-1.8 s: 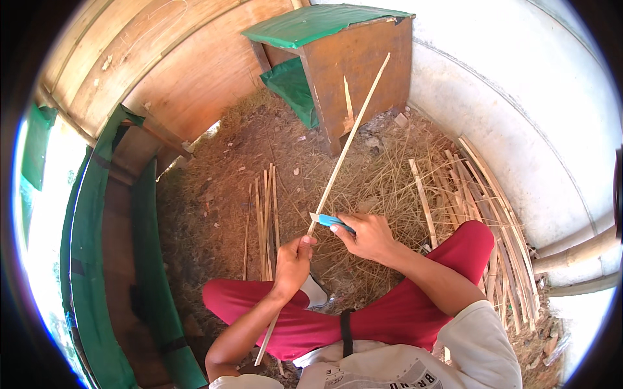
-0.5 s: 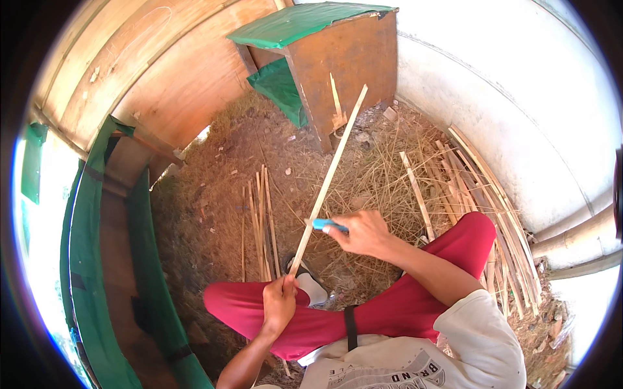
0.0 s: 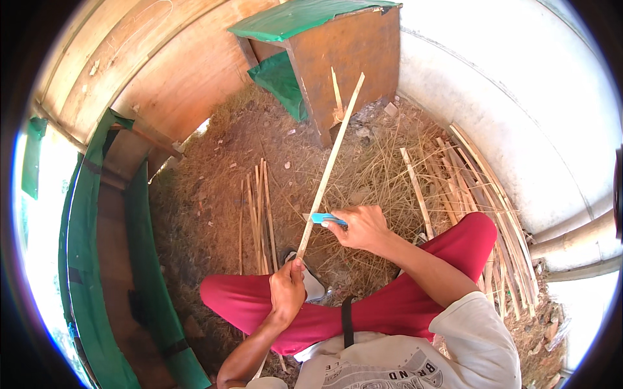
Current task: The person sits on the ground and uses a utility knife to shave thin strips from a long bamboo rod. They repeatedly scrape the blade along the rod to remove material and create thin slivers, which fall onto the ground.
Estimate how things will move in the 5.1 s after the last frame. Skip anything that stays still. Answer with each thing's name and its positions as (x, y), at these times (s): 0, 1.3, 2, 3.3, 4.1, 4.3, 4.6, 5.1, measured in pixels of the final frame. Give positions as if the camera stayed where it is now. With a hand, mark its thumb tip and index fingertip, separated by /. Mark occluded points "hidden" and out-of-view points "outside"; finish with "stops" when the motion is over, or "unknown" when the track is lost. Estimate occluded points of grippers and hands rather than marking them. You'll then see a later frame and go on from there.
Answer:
blue utility knife: (326, 220) (373, 164) (349, 241) (432, 138) (416, 149) (434, 143) (465, 147) (461, 146)
thin bamboo strip: (310, 226) (314, 257) (273, 241) (299, 206) (289, 198) (311, 181) (341, 177) (341, 178)
left hand: (299, 260)/(301, 269) (266, 336)/(265, 337) (233, 330)/(237, 336) (246, 264)/(241, 259) (252, 231)/(245, 222) (272, 210)/(264, 196) (293, 208)/(280, 174) (265, 218)/(257, 201)
right hand: (328, 226)/(335, 218) (372, 166)/(379, 168) (348, 240)/(362, 234) (420, 125)/(419, 126) (410, 127)/(405, 133) (431, 123)/(424, 128) (464, 128)/(457, 128) (461, 127)/(456, 127)

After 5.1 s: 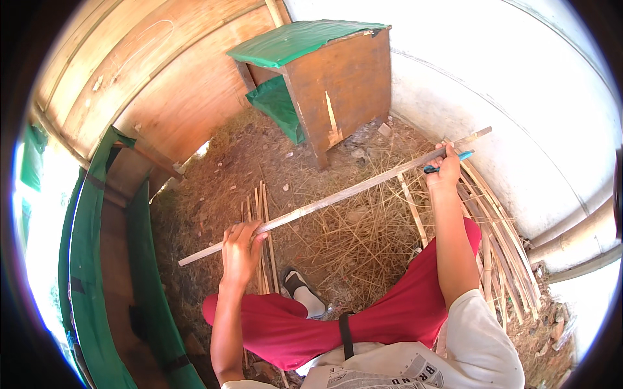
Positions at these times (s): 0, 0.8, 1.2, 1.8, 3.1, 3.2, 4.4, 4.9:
blue utility knife: (451, 160) (440, 160) (416, 154) (313, 240) (369, 191) (364, 190) (347, 197) (384, 170)
thin bamboo strip: (337, 197) (338, 201) (317, 190) (302, 222) (298, 257) (299, 252) (319, 244) (311, 268)
left hand: (265, 236)/(259, 221) (290, 239)/(282, 222) (272, 233)/(266, 223) (289, 269)/(287, 265) (265, 353)/(268, 353) (268, 349)/(272, 350) (294, 324)/(301, 330) (270, 366)/(270, 369)
right hand: (450, 142)/(445, 143) (441, 140)/(433, 143) (418, 141)/(401, 144) (318, 246)/(322, 234) (370, 190)/(383, 199) (365, 189)/(377, 200) (348, 199)/(353, 197) (383, 175)/(394, 185)

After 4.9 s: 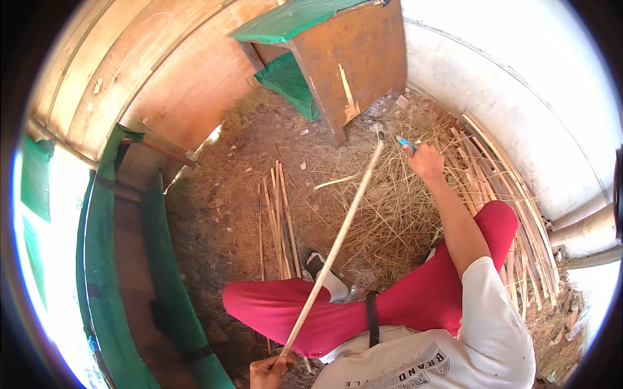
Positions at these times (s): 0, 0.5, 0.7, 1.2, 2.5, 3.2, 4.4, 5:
blue utility knife: (406, 145) (352, 206) (346, 223) (344, 225) (408, 156) (352, 199) (404, 148) (411, 139)
thin bamboo strip: (334, 253) (318, 216) (330, 213) (329, 206) (345, 244) (324, 216) (333, 263) (295, 201)
left hand: (293, 358)/(293, 361) (309, 275)/(322, 278) (320, 260)/(329, 263) (318, 255)/(323, 253) (296, 363)/(291, 367) (310, 293)/(307, 294) (289, 370)/(282, 369) (256, 306)/(249, 308)
right hand: (404, 150)/(416, 160) (352, 210)/(359, 211) (348, 229)/(352, 221) (347, 232)/(352, 223) (407, 159)/(418, 163) (355, 204)/(362, 204) (405, 155)/(415, 165) (401, 150)/(411, 162)

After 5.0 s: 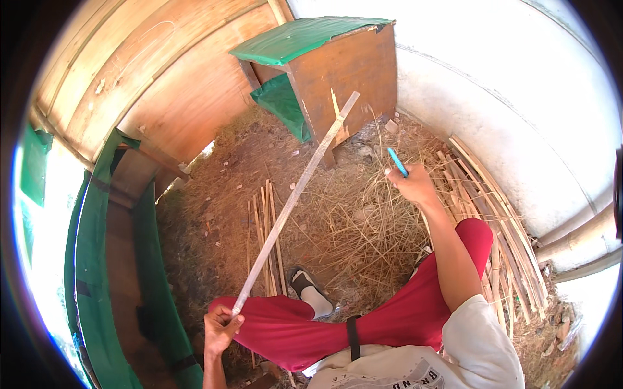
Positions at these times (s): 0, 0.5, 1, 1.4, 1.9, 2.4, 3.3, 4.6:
blue utility knife: (397, 162) (414, 157) (401, 166) (384, 174) (357, 187) (370, 177) (380, 176) (371, 186)
thin bamboo strip: (283, 218) (295, 228) (299, 245) (291, 258) (290, 271) (307, 260) (314, 252) (279, 264)
left hand: (242, 316)/(235, 318) (236, 317)/(227, 316) (246, 316)/(225, 294) (276, 282)/(267, 272) (282, 284)/(284, 286) (298, 275)/(298, 284) (303, 262)/(312, 274) (270, 293)/(281, 301)
right hand: (387, 172)/(397, 184) (401, 144)/(395, 152) (382, 160)/(382, 164) (363, 177)/(361, 178) (359, 192)/(362, 185) (374, 179)/(381, 176) (378, 181)/(380, 178) (369, 191)/(375, 194)

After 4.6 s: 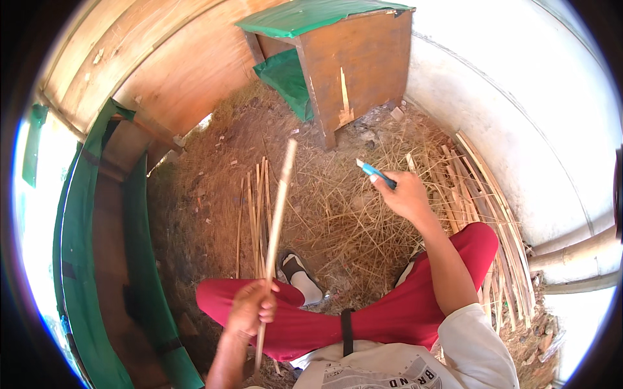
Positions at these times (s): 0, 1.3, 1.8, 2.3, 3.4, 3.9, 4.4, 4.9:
blue utility knife: (376, 174) (451, 309) (459, 299) (488, 300) (501, 270) (500, 269) (511, 268) (526, 291)
wide bamboo strip: hidden hidden hidden hidden hidden hidden (495, 231) (509, 256)
left hand: (261, 281)/(272, 290) (196, 275)/(216, 263) (232, 315)/(243, 298) (216, 305)/(201, 297) stops
right hand: (374, 179)/(379, 183) (442, 311)/(442, 318) (454, 298)/(450, 300) (477, 302)/(481, 306) (498, 278)/(509, 269) (498, 275)/(507, 267) (509, 271)/(512, 272) (525, 294)/(527, 296)

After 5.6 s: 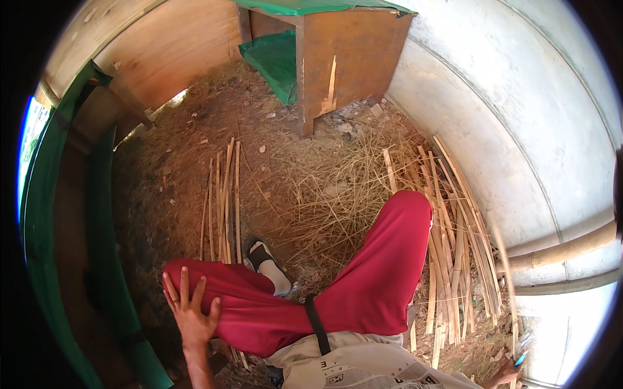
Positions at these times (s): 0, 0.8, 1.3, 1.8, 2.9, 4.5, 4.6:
blue utility knife: (521, 359) (521, 262) (447, 176) (349, 180) (347, 173) (347, 166) (357, 155)
wide bamboo strip: (512, 301) (469, 185) (384, 168) (333, 173) (286, 188) (258, 186) (246, 188)
left hand: (208, 297)/(192, 278) (155, 285)/(145, 272) (225, 246)/(217, 224) (281, 205)/(279, 181) (264, 199)/(264, 190) (252, 195)/(250, 177) (245, 195)/(242, 178)
right hand: (514, 349)/(518, 354) (524, 256)/(528, 254) (453, 165)/(458, 174) (360, 168)/(364, 173) (346, 180)/(351, 172) (352, 171)/(355, 154) (353, 163)/(363, 151)

